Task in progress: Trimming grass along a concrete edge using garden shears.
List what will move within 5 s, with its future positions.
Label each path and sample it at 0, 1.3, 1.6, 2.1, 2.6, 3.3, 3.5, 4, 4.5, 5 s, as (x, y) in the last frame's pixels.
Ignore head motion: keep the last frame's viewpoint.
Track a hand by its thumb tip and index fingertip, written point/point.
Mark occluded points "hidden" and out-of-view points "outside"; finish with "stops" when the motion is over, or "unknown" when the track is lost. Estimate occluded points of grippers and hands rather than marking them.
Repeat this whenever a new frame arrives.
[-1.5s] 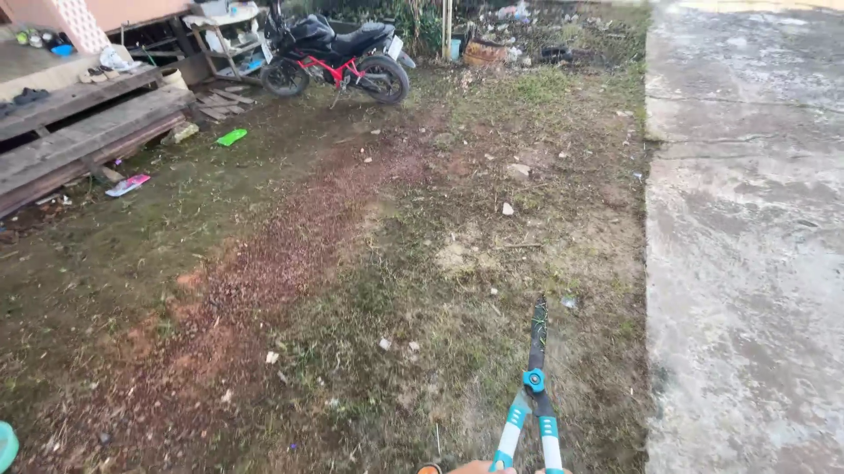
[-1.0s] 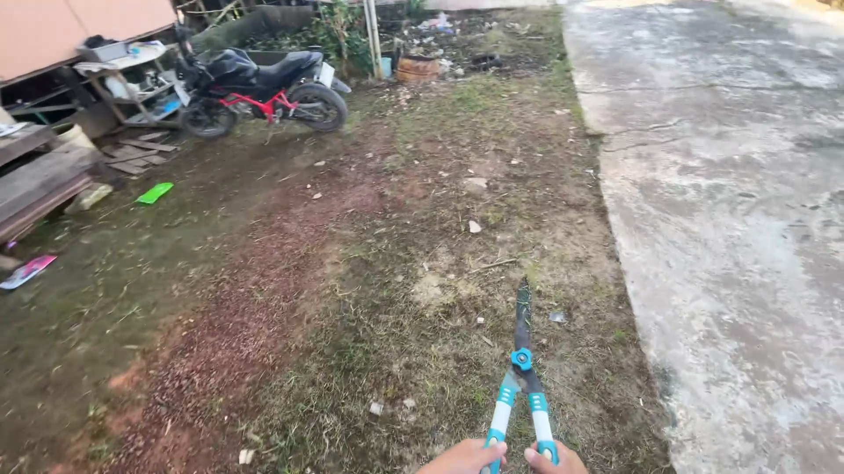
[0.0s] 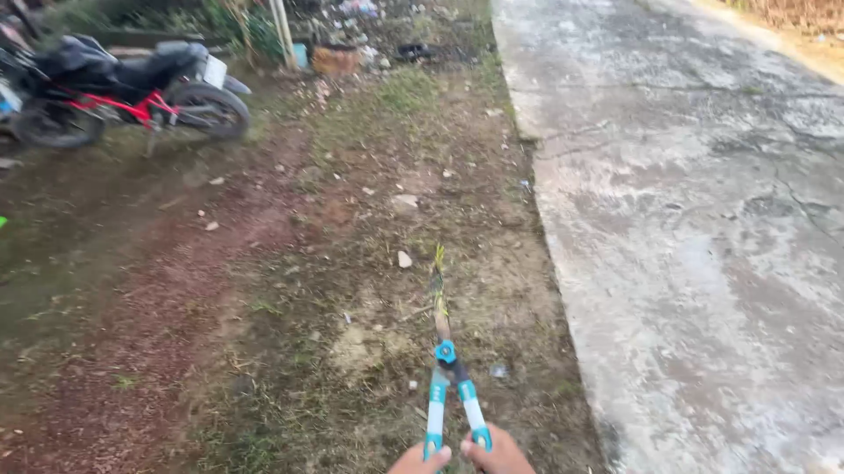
teal and white garden shears: (446, 353) (430, 168) (449, 151) (478, 103) (471, 76) (454, 42) (457, 34) (470, 15) (465, 8) outside
left hand: (449, 450)/(439, 457) (420, 204)/(421, 213) (441, 178)/(443, 190) (475, 127)/(469, 135) (467, 98)/(462, 103) (459, 60)/(455, 65) (464, 52)/(461, 57) (476, 30)/(474, 34) (468, 21)/(467, 24) (463, 9)/(461, 11)
right hand: (465, 447)/(471, 442) (433, 208)/(435, 213) (454, 186)/(457, 190) (482, 137)/(483, 143) (473, 107)/(475, 112) (463, 61)/(464, 66) (467, 50)/(469, 55) (478, 30)/(480, 34) (471, 20)/(474, 23) (467, 10)/(469, 13)

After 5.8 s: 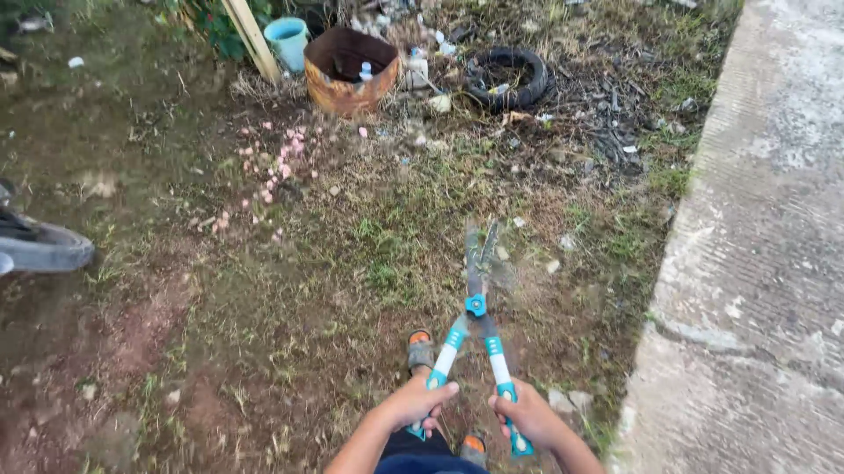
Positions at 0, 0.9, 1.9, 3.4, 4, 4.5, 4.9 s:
teal and white garden shears: (475, 305) (436, 166) (393, 234) (273, 292) (279, 336) (271, 370) (265, 376)
left hand: (455, 386)/(441, 391) (393, 205)/(381, 219) (425, 253)/(429, 266) (314, 266)/(332, 267) (304, 327)/(326, 329) (298, 359)/(310, 359) (289, 363)/(298, 365)
right hand: (490, 402)/(497, 404) (478, 221)/(479, 220) (450, 215)/(455, 211) (290, 236)/(290, 237) (295, 298)/(298, 294) (287, 336)/(293, 330) (286, 349)/(290, 343)

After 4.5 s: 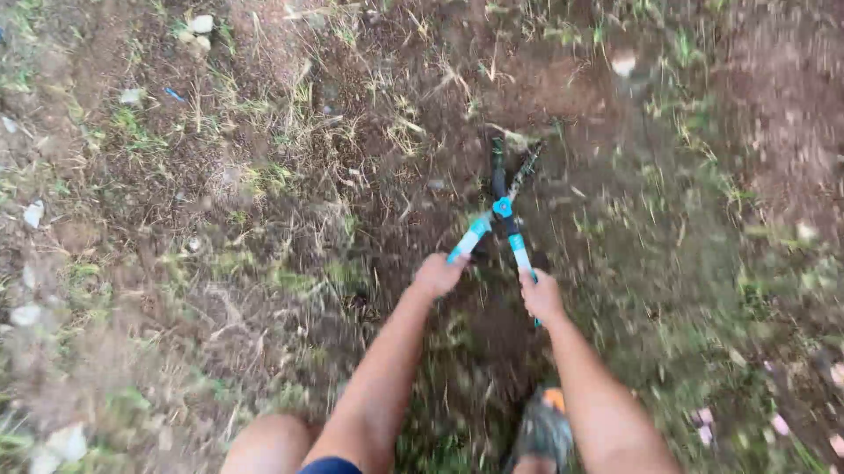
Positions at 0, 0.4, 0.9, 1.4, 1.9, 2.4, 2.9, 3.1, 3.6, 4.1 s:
teal and white garden shears: (502, 208) (508, 192) (507, 190) (485, 239) (467, 242) (482, 240) (448, 209) (428, 211) (402, 197) (402, 195)
left hand: (466, 257)/(452, 267) (477, 241)/(467, 244) (467, 245)/(453, 257) (443, 284)/(425, 289) (425, 287)/(409, 294) (451, 293)/(437, 304) (427, 272)/(419, 286) (380, 258)/(368, 269) (374, 246)/(361, 260) (395, 258)/(389, 274)
right hand: (522, 277)/(522, 291) (515, 249)/(519, 258) (523, 252)/(529, 262) (519, 289)/(531, 298) (501, 291)/(511, 298) (490, 292)/(499, 303) (465, 267)/(475, 277) (474, 258)/(488, 262) (435, 240)/(449, 247) (420, 247)/(433, 257)

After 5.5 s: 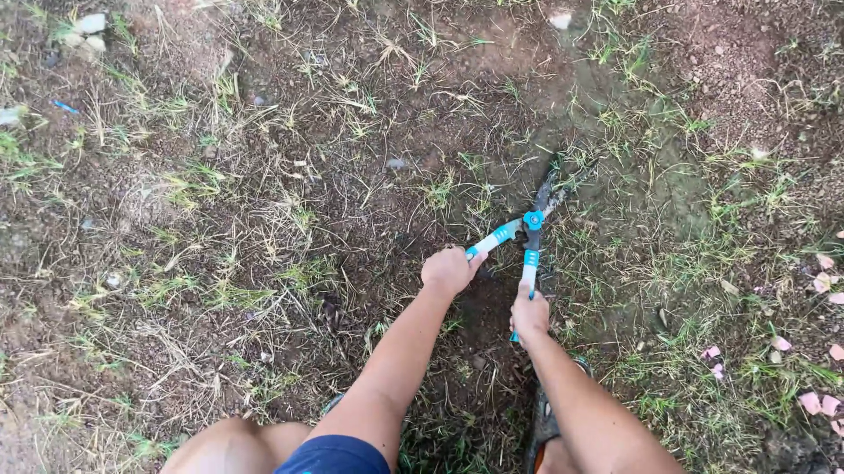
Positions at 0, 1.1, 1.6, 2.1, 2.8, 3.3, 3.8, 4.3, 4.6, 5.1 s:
teal and white garden shears: (533, 220) (544, 200) (563, 201) (568, 193) (553, 152) (610, 155) (609, 114) (597, 84) (633, 119) (636, 126)
left hand: (484, 254)/(459, 263) (490, 231)/(458, 235) (521, 235)/(492, 241) (528, 226)/(502, 233) (517, 213)/(499, 231) (549, 191)/(518, 201) (565, 151)/(538, 155) (583, 156)/(560, 169) (588, 161)/(561, 169) (590, 167)/(562, 175)
right hand: (523, 282)/(518, 298) (547, 269)/(544, 290) (561, 263)/(554, 279) (561, 254)/(554, 271) (552, 218)/(555, 242) (660, 211)/(668, 221) (626, 172)/(629, 189) (597, 156)/(598, 175) (636, 182)/(630, 203) (644, 190)/(642, 210)

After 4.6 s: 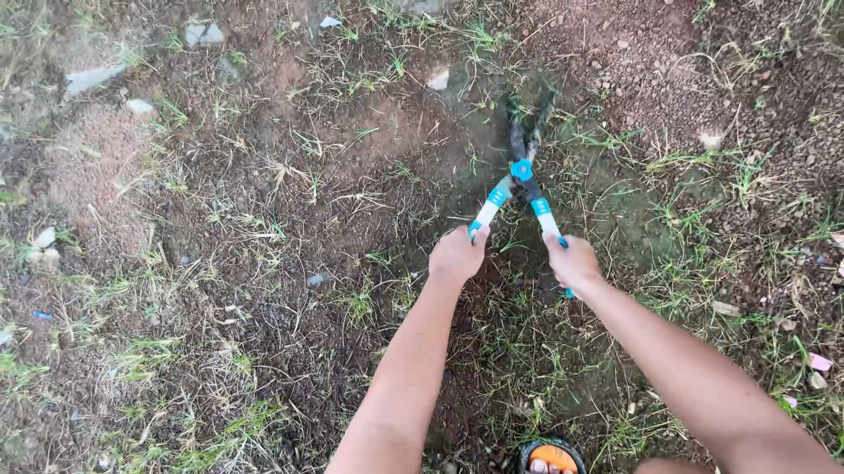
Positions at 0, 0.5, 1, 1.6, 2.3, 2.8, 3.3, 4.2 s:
teal and white garden shears: (521, 170) (532, 173) (522, 152) (569, 233) (646, 235) (655, 226) (650, 204) (603, 212)
left hand: (484, 229)/(466, 239) (492, 232)/(473, 242) (511, 219)/(491, 233) (492, 281)/(465, 278) (585, 278)/(554, 279) (594, 275)/(570, 276) (597, 284)/(570, 289) (557, 265)/(529, 269)
right hand: (548, 232)/(551, 255) (565, 234)/(573, 254) (539, 214)/(540, 232) (628, 302)/(635, 314) (667, 309)/(668, 331) (646, 298)/(641, 317) (628, 286)/(623, 305) (624, 281)/(622, 299)

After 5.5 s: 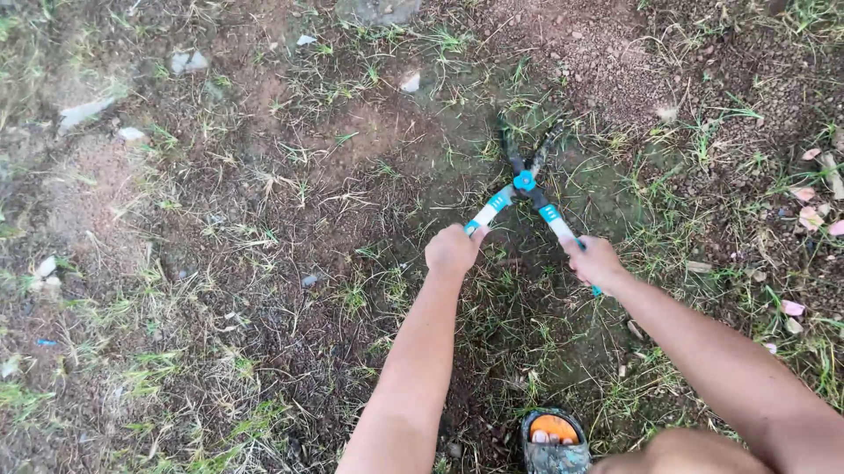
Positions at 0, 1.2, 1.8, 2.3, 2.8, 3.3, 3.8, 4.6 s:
teal and white garden shears: (524, 182) (433, 318) (387, 289) (304, 341) (100, 436) (108, 450) (79, 466) (143, 466)
left hand: (485, 229)/(460, 242) (409, 405)/(394, 418) (412, 380)/(409, 393) (290, 436)/(293, 451) outside outside outside outside
right hand: (564, 240)/(566, 253) (507, 339)/(519, 337) (443, 346)/(463, 347) (389, 325)/(407, 310) (210, 425)/(242, 410) (194, 455)/(229, 441) (178, 437)/(205, 419) (216, 440)/(242, 419)

